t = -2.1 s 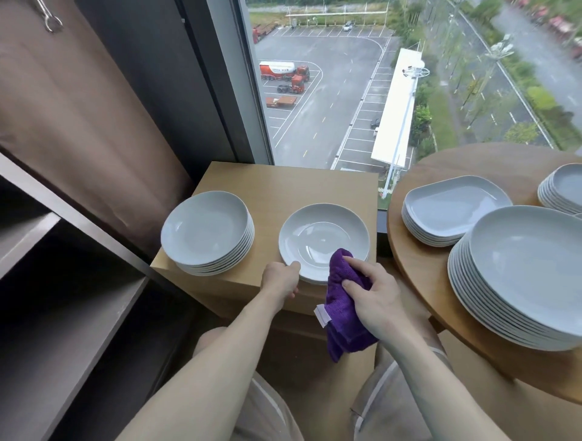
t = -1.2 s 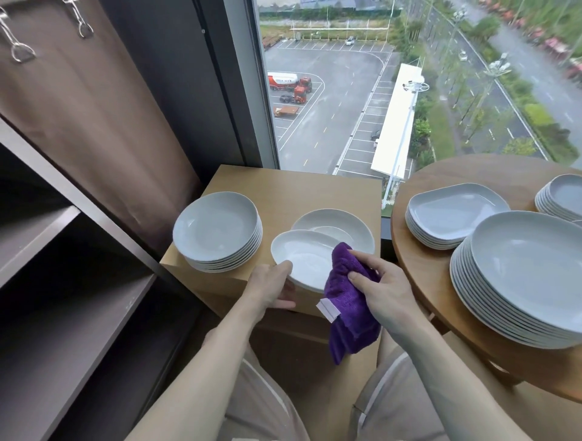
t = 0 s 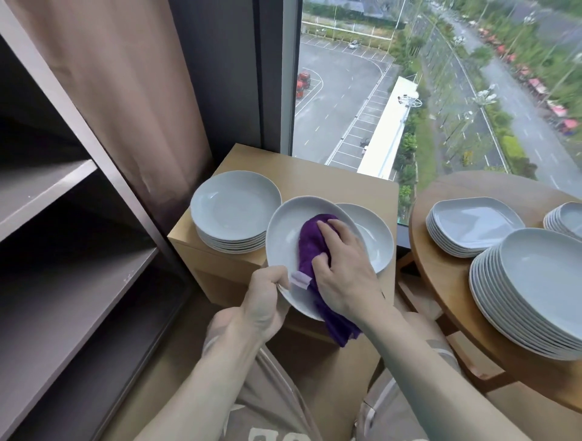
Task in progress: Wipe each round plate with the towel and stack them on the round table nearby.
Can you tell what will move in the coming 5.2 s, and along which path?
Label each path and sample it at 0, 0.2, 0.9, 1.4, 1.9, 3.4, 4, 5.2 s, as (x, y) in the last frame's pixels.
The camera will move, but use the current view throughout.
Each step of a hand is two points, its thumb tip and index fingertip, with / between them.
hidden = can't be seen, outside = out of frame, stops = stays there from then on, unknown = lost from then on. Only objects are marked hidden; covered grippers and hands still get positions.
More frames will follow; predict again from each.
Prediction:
purple towel: (320, 277) (322, 276) (334, 312) (353, 270) (352, 315) (356, 268) (350, 312) (345, 322)
white round plate: (314, 257) (321, 263) (279, 242) (326, 266) (298, 250) (341, 276) (308, 259) (317, 277)
left hand: (295, 289)/(311, 260) (298, 245)/(318, 244) (231, 219)/(266, 213) (265, 229)/(308, 233) (242, 221)/(280, 220) (290, 240)/(322, 243) (256, 230)/(290, 232) (275, 239)/(298, 245)
right hand: (320, 252)/(320, 222) (305, 241)/(312, 216) (310, 278)/(300, 268) (288, 244)/(287, 226) (311, 271)/(318, 278) (304, 232)/(310, 237) (309, 288)/(326, 298) (308, 288)/(317, 297)

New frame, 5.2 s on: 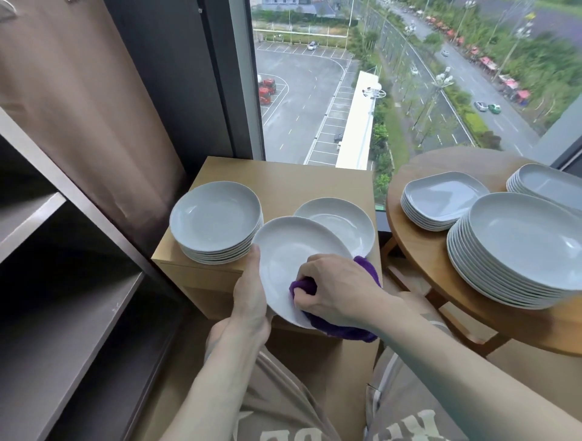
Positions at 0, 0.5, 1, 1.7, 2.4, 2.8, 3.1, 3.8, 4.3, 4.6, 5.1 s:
purple towel: (336, 309) (348, 302) (323, 280) (341, 279) (368, 286) (381, 286) (385, 285) (380, 275) (327, 288) (323, 277) (316, 268)
white round plate: (304, 271) (265, 253) (216, 230) (214, 215) stops
white round plate: (336, 228) (336, 228) (336, 228) (336, 228) (342, 225) (342, 229) (346, 224) (325, 247) (318, 266) (310, 264) (306, 260)
left hand: (257, 242)/(281, 244) (239, 265)/(246, 247) (206, 247)/(203, 233) (209, 248)/(201, 251) (318, 252)/(306, 254) (309, 262)/(303, 248) (310, 251)/(302, 226) (303, 272)/(294, 255) (302, 293)/(313, 264) (301, 295)/(315, 253) (301, 267)/(309, 246)
right hand: (296, 283)/(307, 291) (335, 258)/(332, 254) (315, 236)/(308, 236) (332, 237)/(327, 236) (361, 245)/(356, 243) (377, 244)/(373, 241) (382, 242)/(377, 240) (377, 230)/(372, 227) (303, 256)/(298, 234) (311, 246)/(313, 223) (293, 239)/(293, 215)

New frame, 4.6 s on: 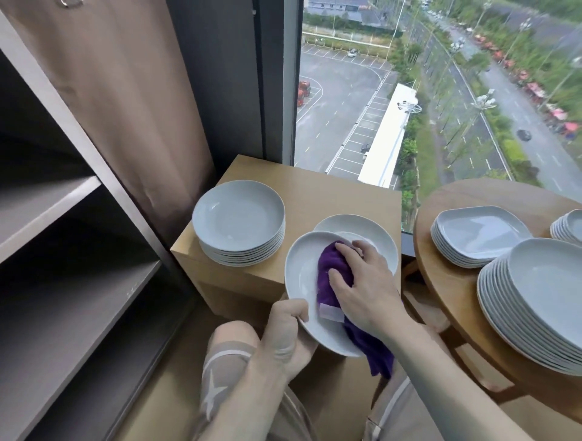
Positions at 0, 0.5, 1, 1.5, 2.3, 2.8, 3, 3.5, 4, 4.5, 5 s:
purple towel: (341, 300) (336, 291) (330, 314) (361, 296) (322, 299) (339, 260) (333, 269) (324, 306) (347, 272) (337, 319) (383, 312)
white round plate: (335, 293) (333, 287) (301, 268) (327, 282) (297, 271) (327, 284) (326, 282) (295, 267) (329, 283) (297, 266) (280, 255)
left hand: (317, 318)/(337, 276) (321, 290)/(332, 267) (251, 245)/(291, 244) (278, 249)/(315, 247) (248, 242)/(287, 239) (272, 244)/(312, 243) (260, 235)/(298, 238) (253, 242)/(282, 243) (273, 245)/(311, 246) (261, 252)/(291, 241) (246, 264)/(261, 233)
right hand: (333, 267)/(337, 241) (316, 256)/(319, 232) (279, 292)/(281, 291) (339, 246)/(338, 244) (311, 289)/(307, 256) (317, 238)/(324, 209) (271, 256)/(270, 225) (300, 291)/(299, 271) (277, 260)/(282, 241) (306, 294)/(309, 282) (371, 274)/(376, 260)

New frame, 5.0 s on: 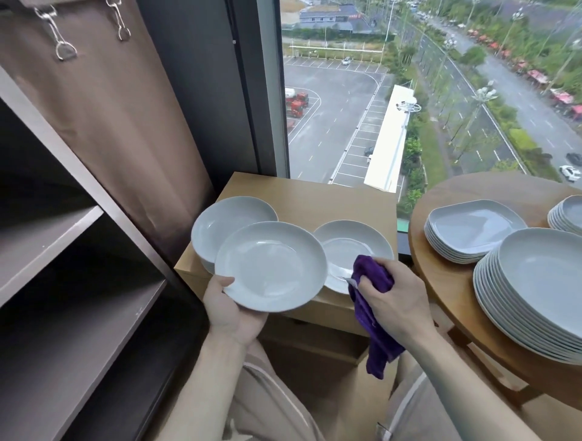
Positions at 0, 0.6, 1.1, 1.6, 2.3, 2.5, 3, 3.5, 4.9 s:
purple towel: (373, 314) (349, 306) (365, 313) (372, 311) (410, 312) (405, 311) (372, 305) (328, 301) (349, 341)
white round plate: (271, 266) (232, 239) (236, 229) (233, 226) stops
white round plate: (353, 253) (353, 253) (353, 253) (353, 253) (350, 267) (345, 290) (358, 310) (319, 282) (300, 278)
left hand: (239, 277)/(252, 247) (208, 255)/(213, 243) (208, 257)/(201, 251) (277, 284)/(277, 289) (335, 298)/(335, 280) (327, 321)/(330, 292) (338, 304)/(340, 293) (262, 254)/(303, 263) (243, 256)/(276, 252)
right hand: (360, 277)/(363, 264) (335, 270)/(335, 256) (350, 278)/(351, 264) (361, 278)/(360, 264) (397, 275)/(402, 263) (391, 274)/(391, 262) (334, 269)/(342, 250) (275, 295)/(270, 278) (311, 311)/(317, 307)

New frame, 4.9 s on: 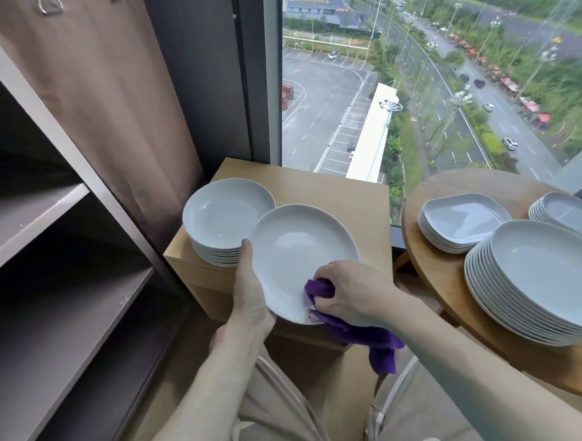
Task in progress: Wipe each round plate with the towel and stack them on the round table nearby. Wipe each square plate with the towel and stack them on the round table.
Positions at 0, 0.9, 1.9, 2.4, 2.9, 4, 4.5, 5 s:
purple towel: (353, 326) (335, 316) (363, 287) (331, 293) (352, 291) outside outside outside
white round plate: (305, 263) (319, 274) (258, 240) (227, 217) (225, 213) stops
stack of white round plates: (535, 278) (535, 278) (535, 278) (535, 278) (535, 278) (535, 278) (550, 280) (532, 275)
left hand: (246, 240)/(279, 237) (265, 242)/(293, 246) (220, 239)/(232, 225) (188, 226)/(191, 225) (194, 232)/(182, 231) (496, 260)/(482, 251) (517, 269)/(501, 271) (496, 268)/(500, 267)
right hand: (315, 296)/(320, 293) (289, 304)/(290, 298) (358, 248)/(359, 238) (322, 261)/(322, 247) (344, 257)/(345, 245) outside outside outside

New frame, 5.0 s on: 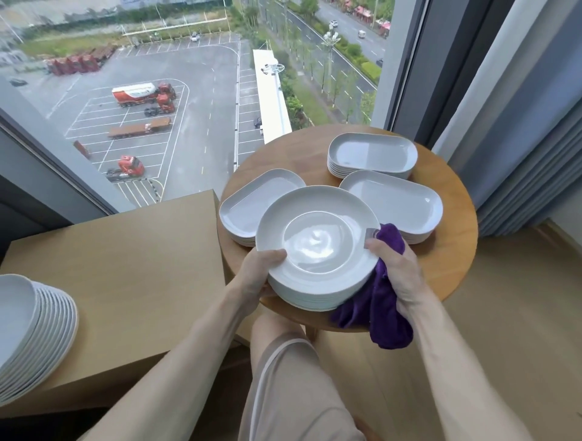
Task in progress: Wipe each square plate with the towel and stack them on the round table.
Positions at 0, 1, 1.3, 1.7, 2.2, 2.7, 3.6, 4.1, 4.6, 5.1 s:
purple towel: (380, 293) (190, 329) (185, 335) (185, 326) (186, 324) (224, 298) (316, 295) (329, 285) (324, 287) (264, 312)
stack of white round plates: (317, 246) (134, 302) (137, 310) (143, 292) (127, 282) (122, 282) stops
white rounded rectangular plate: (258, 201) (258, 201) (258, 201) (258, 201) (258, 201) (258, 201) (264, 203) (243, 227) (270, 297) (254, 289)
left hand: (284, 256)/(292, 249) (86, 333)/(97, 321) (94, 337)/(103, 329) (100, 314)/(110, 304) (69, 315)/(78, 306) (144, 287)/(150, 271) (235, 235)/(238, 232) (229, 267)/(234, 234) (264, 351)/(278, 292) (203, 277)/(254, 276)
right hand: (365, 242)/(364, 236) (157, 288)/(168, 274) (157, 297)/(166, 285) (164, 285)/(180, 274) (168, 266)/(189, 273) (224, 243)/(217, 254) (307, 247)/(305, 260) (327, 229)/(322, 240) (277, 263)/(305, 229) (220, 311)/(221, 292)

